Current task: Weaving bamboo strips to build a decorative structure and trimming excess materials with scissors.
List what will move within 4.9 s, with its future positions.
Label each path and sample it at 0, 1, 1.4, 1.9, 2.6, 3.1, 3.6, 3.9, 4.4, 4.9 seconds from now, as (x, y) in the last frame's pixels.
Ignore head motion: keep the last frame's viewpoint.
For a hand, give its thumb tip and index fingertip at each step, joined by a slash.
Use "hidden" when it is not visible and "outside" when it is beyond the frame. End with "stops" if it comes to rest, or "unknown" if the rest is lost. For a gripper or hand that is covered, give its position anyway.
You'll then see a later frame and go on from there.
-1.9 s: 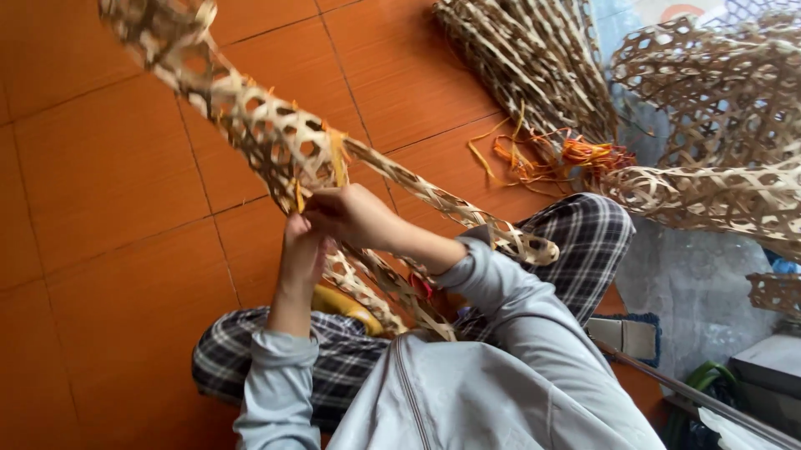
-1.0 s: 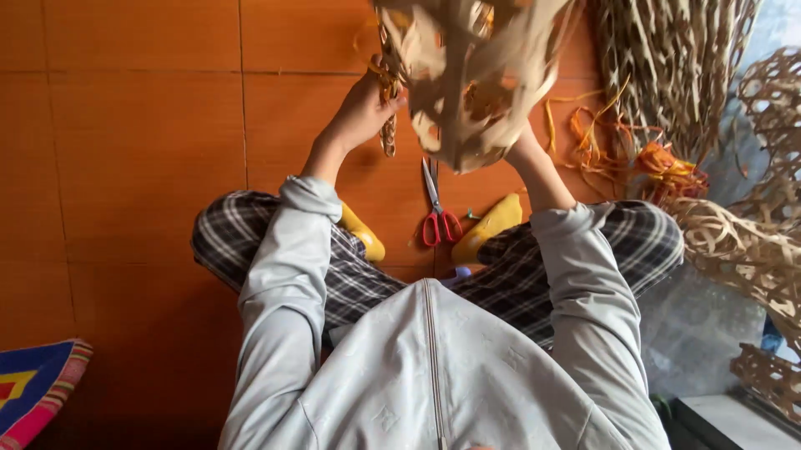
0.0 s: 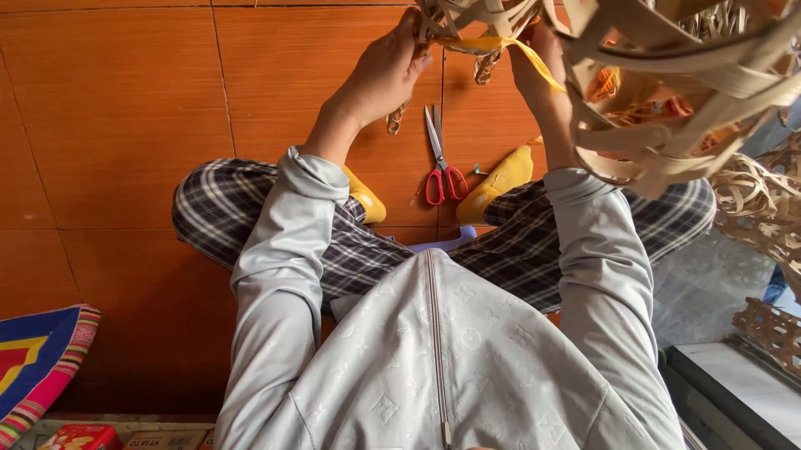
woven bamboo animal frame: (576, 50) (522, 58) (508, 62) (498, 72) (513, 68) (523, 13) outside outside outside outside
red-handled scissors: (442, 169) (442, 169) (442, 169) (442, 169) (442, 169) (442, 169) (440, 166) (440, 143) (472, 182) (441, 104)
yellow tying ribbon: (507, 45) (429, 35) (421, 34) hidden hidden (452, 49) (461, 41) (433, 76) (388, 115) (397, 115)
left hand: (429, 56)/(423, 17) (427, 65)/outside (418, 55)/(404, 20) (420, 48)/(404, 58) (420, 71)/(396, 24) (406, 72)/(400, 46) (438, 44)/(434, 27) (425, 36)/(428, 25) (388, 52)/(386, 45) (387, 78)/(404, 74)
right hand: (509, 33)/(520, 27) (495, 77)/(513, 21) (471, 89)/(509, 26) (475, 96)/(497, 57) (488, 123)/(495, 108) (489, 99)/(489, 96) (425, 169)/(435, 161) (434, 158)/(441, 148) (466, 194)/(461, 190) (450, 115)/(434, 126)

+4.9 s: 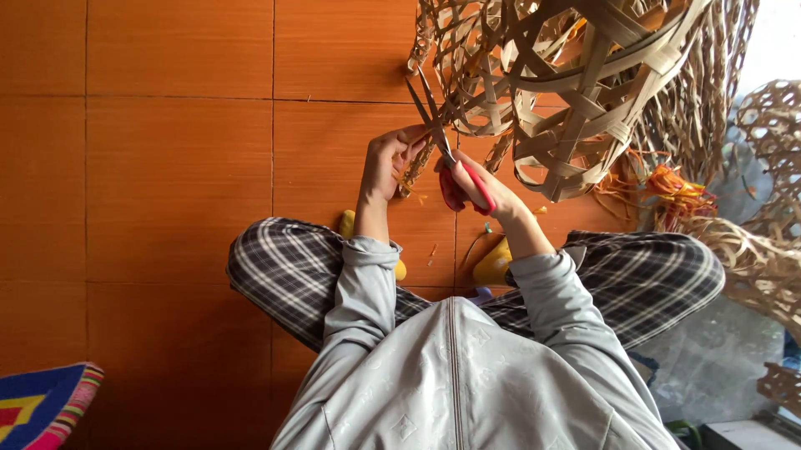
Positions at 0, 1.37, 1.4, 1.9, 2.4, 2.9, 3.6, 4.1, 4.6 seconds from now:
woven bamboo animal frame: (532, 69) (524, 116) (523, 120) (530, 136) (424, 77) (418, 46) (427, 40) (430, 39) (434, 44)
red-handled scissors: (448, 156) (428, 243) stops
yellow tying ribbon: (411, 169) hidden hidden hidden (465, 119) (467, 126) (483, 119) (491, 117) (484, 98)
left hand: (403, 140)/(417, 138) (417, 125)/(411, 119) (418, 122)/(411, 111) (424, 129)/(422, 96) (458, 140)/(448, 121) (470, 87)/(467, 87) (473, 88)/(473, 96) (476, 89)/(476, 97) (474, 93)/(478, 84)
right hand: (456, 164)/(442, 174) (482, 168)/(473, 163) (482, 167)/(474, 162) (492, 137)/(500, 133) (461, 148)/(468, 115) (452, 165)/(464, 136) (493, 142)/(501, 141) (499, 142)/(507, 144) (483, 114)/(492, 111)

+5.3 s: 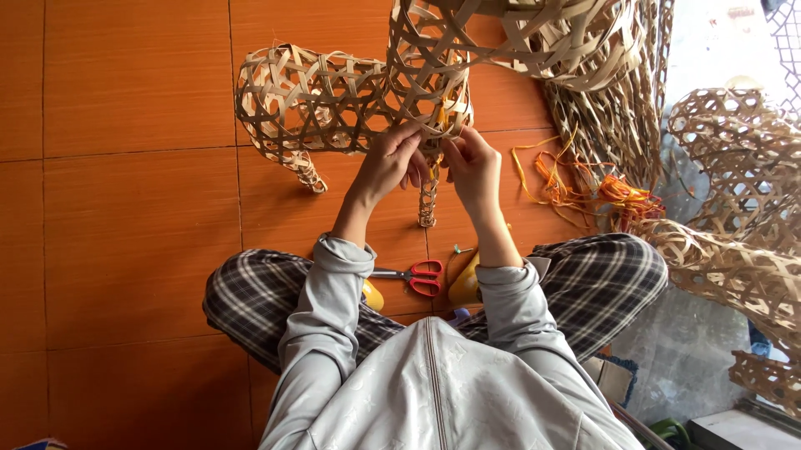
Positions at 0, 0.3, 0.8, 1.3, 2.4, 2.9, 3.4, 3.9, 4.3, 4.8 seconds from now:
woven bamboo animal frame: (388, 87) (390, 90) (387, 89) (393, 101) (390, 92) (385, 104) (382, 113) (377, 122) (368, 106) (374, 109)
yellow tying ribbon: (443, 129) (444, 134) (440, 122) (447, 126) (416, 156) (419, 146) (433, 138) (435, 146) (424, 129) (429, 136)
left hand: (418, 134)/(435, 118) (419, 139)/(436, 118) (419, 131)/(417, 128) (444, 155)/(438, 160) (418, 167)/(411, 169) (419, 163)/(411, 158) (408, 156)/(397, 167) (430, 170)/(422, 174) (413, 153)/(411, 148) (426, 162)/(422, 152)
right hand: (444, 141)/(446, 123) (441, 144)/(433, 130) (446, 145)/(443, 111) (446, 138)/(443, 127) (427, 180)/(429, 164) (434, 170)/(423, 149) (457, 156)/(457, 146) (458, 156)/(460, 165) (429, 161)/(427, 146) (433, 183)/(435, 178)

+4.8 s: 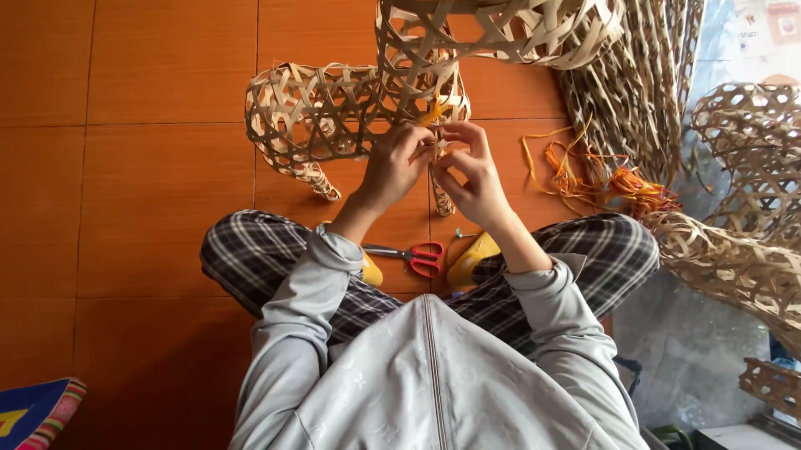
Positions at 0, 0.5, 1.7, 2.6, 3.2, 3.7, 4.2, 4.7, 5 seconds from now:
woven bamboo animal frame: (382, 94) (388, 99) (386, 97) (371, 119) (453, 134) (473, 125) (473, 114) (458, 133) (472, 127)
yellow tying ribbon: (437, 122) (442, 137) (443, 127) (419, 148) hidden hidden hidden hidden hidden
left hand: (434, 149)/(429, 139) (442, 155)/(435, 150) (434, 146)/(434, 138) (446, 167)/(435, 143) (402, 165)/(393, 140) (405, 167)/(392, 130) (396, 161)/(390, 134) (393, 163)/(386, 128) (391, 172)/(381, 134)
right hand: (438, 171)/(440, 165) (462, 153)/(455, 143) (450, 143)/(447, 129) (475, 145)/(478, 133) (464, 171)/(472, 135) (468, 168)/(472, 142) (468, 157)/(467, 142) (468, 160)/(463, 152) (465, 164)/(464, 150)

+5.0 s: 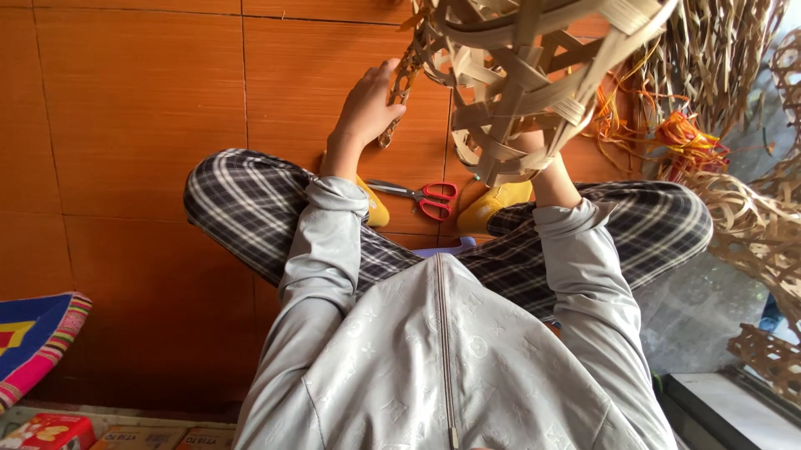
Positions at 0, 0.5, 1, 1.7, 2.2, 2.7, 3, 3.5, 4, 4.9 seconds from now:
woven bamboo animal frame: (507, 63) (472, 10) (311, 59) (302, 110) (336, 113) (343, 112) (312, 57) outside (361, 3) (371, 12)
red-handled scissors: (419, 196) (419, 196) (419, 196) (419, 196) (419, 196) (419, 196) (419, 196) (419, 196) (419, 210) (421, 166)
left hand: (403, 108)/(395, 59) (455, 25)/(446, 0) (443, 15)/outside (406, 182)/(414, 171) (405, 184)/(411, 174) (401, 193)/(408, 179) (410, 105)/(402, 101) (420, 93)/(405, 74) (398, 78)/(427, 72) (409, 84)/(437, 79)
right hand: (493, 110)/(493, 91) (427, 186)/(427, 145) (408, 169)/(407, 120) (489, 273)/(481, 176) (497, 281)/(497, 194) (509, 279)/(514, 221) (493, 227)/(507, 167) (448, 92)/(446, 74) (423, 214)/(421, 204) (460, 178)/(412, 189)

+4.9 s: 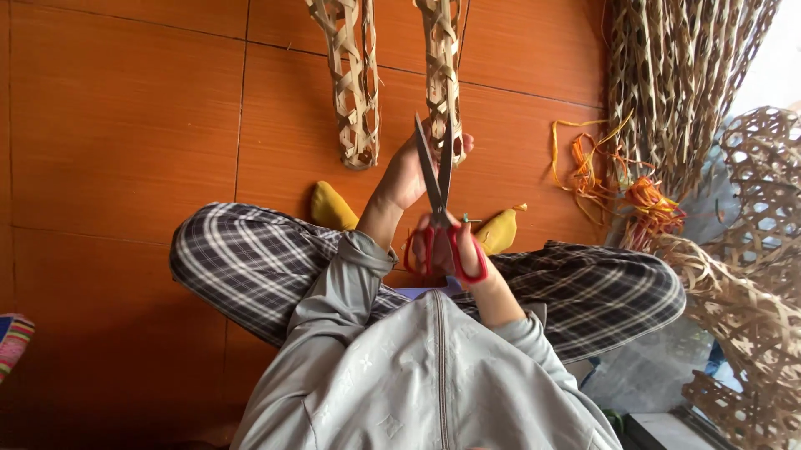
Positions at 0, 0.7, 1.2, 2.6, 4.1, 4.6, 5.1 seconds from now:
woven bamboo animal frame: (398, 50) (402, 56) (407, 56) (400, 69) (437, 88) (443, 91) (455, 99)
red-handled scissors: (439, 212) (447, 188) (455, 177) (456, 194) (425, 198) (427, 199) (439, 195)
left hand: (428, 124)/(455, 122) (427, 132)/(456, 133) (439, 144)/(460, 141) (424, 153)/(464, 157) (382, 159)/(414, 154) (386, 163)/(417, 167) (402, 164)/(415, 147)
right hand: (473, 224)/(420, 227) (436, 207)/(429, 199) (456, 188)/(431, 187) (448, 210)/(439, 209) (438, 197)/(406, 211) (422, 216)/(411, 217) (451, 198)/(420, 213)

